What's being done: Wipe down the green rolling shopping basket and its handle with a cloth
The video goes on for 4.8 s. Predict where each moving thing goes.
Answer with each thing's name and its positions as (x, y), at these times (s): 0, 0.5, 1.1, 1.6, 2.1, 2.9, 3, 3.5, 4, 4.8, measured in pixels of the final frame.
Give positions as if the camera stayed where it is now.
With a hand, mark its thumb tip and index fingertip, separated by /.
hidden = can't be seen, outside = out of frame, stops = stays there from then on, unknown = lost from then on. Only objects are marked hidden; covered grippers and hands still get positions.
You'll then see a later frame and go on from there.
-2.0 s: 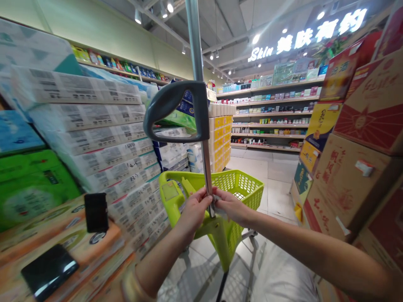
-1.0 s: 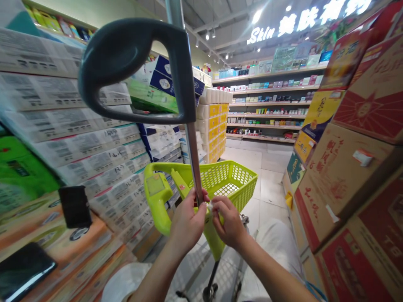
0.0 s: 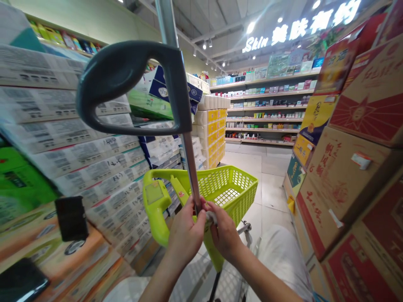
green rolling shopping basket: (210, 193) (210, 191) (210, 192) (210, 196) (211, 200) (211, 203) (210, 203) (208, 202) (209, 199) (209, 197)
small white cloth: (210, 216) (214, 210) (202, 211) (206, 211) (209, 210) (217, 216) (215, 215) hidden hidden (218, 206)
left hand: (204, 209)/(205, 201) (202, 207)/(204, 203) (193, 199)/(192, 200) (187, 198)/(186, 200) (186, 219)/(176, 201) (198, 229)/(200, 216) (199, 228)/(200, 216) (197, 227)/(201, 214) (197, 223)/(201, 211) (194, 218)/(199, 208)
right hand: (214, 222)/(208, 203) (216, 218)/(208, 205) (209, 218)/(198, 206) (196, 220)/(187, 209) (216, 218)/(206, 207) (218, 221)/(210, 212) (217, 221)/(208, 212) (215, 220)/(206, 209) (212, 218)/(202, 206) (221, 212)/(212, 201)

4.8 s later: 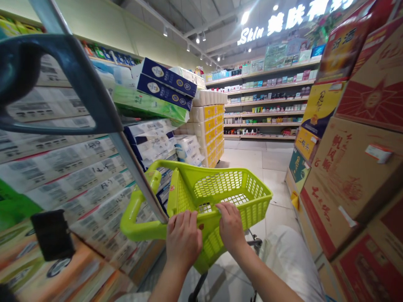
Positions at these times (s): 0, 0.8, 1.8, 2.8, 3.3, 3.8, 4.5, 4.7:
green rolling shopping basket: (209, 201) (209, 203) (209, 204) (204, 202) (201, 200) stops
left hand: (193, 226)/(198, 214) (193, 226)/(198, 215) (194, 227)/(198, 216) (183, 225)/(186, 214) (205, 231)/(208, 212) stops
right hand: (223, 217)/(212, 206) (220, 218)/(209, 207) (222, 218)/(210, 208) (230, 216)/(219, 205) (231, 216)/(222, 206) (228, 217)/(218, 208) (225, 218)/(216, 208) (219, 219)/(209, 209)

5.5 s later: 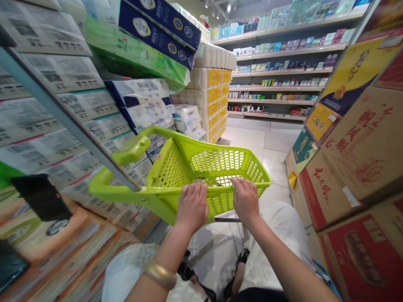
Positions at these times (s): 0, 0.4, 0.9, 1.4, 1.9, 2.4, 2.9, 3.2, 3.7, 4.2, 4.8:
small white cloth: (233, 183) (221, 186) (214, 187) hidden hidden hidden hidden (236, 184) (224, 187) (216, 188) (216, 189)
right hand: (237, 190)/(228, 180) (228, 191)/(219, 181) (222, 193)/(212, 182) (218, 192)/(209, 180) (219, 192)/(209, 182) (219, 193)/(209, 182) (217, 193)/(208, 183) (240, 192)/(230, 181) (230, 193)/(221, 183) (225, 195)/(214, 184) (225, 194)/(214, 184)

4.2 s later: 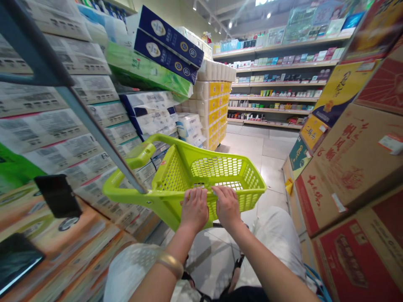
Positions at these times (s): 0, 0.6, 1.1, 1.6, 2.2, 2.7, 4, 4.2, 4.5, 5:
green rolling shopping basket: (200, 179) (200, 178) (201, 178) (201, 178) (200, 177) (199, 175) (200, 178) (201, 178) (205, 181) (210, 177)
small white cloth: (214, 191) (213, 192) (214, 189) (229, 191) (231, 188) (237, 189) (233, 216) (232, 223) (235, 228) (226, 225)
left hand: (205, 204)/(206, 193) (205, 203)/(207, 194) (204, 202)/(206, 193) (205, 203)/(207, 193) (204, 202)/(206, 191) (200, 200)/(204, 189) (210, 213)/(217, 198) (214, 219)/(221, 206) (219, 219)/(224, 210) (214, 208)/(218, 207)
right hand: (222, 198)/(212, 188) (222, 197)/(212, 187) (219, 195)/(211, 187) (230, 193)/(222, 189) (235, 197)/(226, 186) (243, 196)/(234, 185) (239, 222)/(228, 209) (238, 231)/(226, 216) (242, 237)/(230, 220) (235, 236)/(222, 217)

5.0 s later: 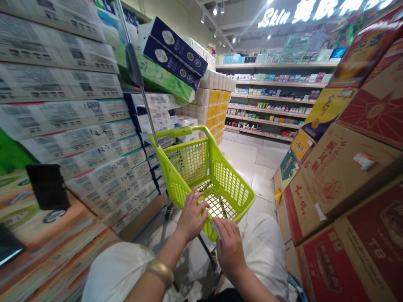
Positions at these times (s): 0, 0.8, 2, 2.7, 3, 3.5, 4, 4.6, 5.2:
small white cloth: (216, 226) (213, 212) (206, 214) (206, 217) (216, 213) (220, 212) (225, 211) (216, 216) (222, 215)
left hand: (205, 209)/(210, 209) (202, 219)/(203, 205) (198, 223)/(200, 209) (194, 225)/(196, 212) (196, 223)/(198, 212) (197, 226)/(200, 212) (195, 225)/(198, 214) (192, 227)/(194, 216) (189, 229)/(190, 219)
right hand: (223, 238)/(212, 218) (219, 218)/(210, 206) (213, 222)/(203, 209) (214, 222)/(203, 212) (220, 217)/(210, 209) (224, 219)/(214, 208) (231, 217)/(220, 207) (221, 220)/(210, 212) (229, 220)/(218, 212)

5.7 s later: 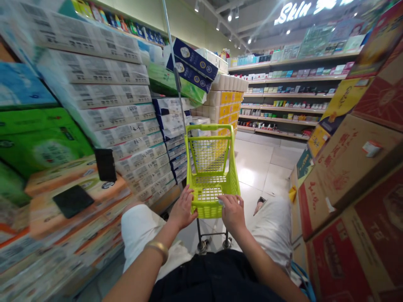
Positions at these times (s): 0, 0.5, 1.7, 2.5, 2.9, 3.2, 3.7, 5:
small white cloth: (220, 200) (222, 201) (219, 200) (230, 199) (219, 201) (213, 203) (214, 202) (210, 203)
left hand: (195, 209)/(195, 202) (199, 216)/(206, 200) (205, 219)/(208, 200) (204, 220)/(208, 202) (203, 220)/(206, 204) (203, 220)/(205, 204) (203, 219)/(205, 204) (194, 218)/(199, 204)
right hand: (227, 206)/(217, 198) (228, 206)/(219, 197) (225, 204)/(217, 195) (232, 203)/(224, 194) (226, 206)/(217, 197) (220, 206)/(212, 198) (220, 205)/(212, 198) (214, 207)/(207, 201)

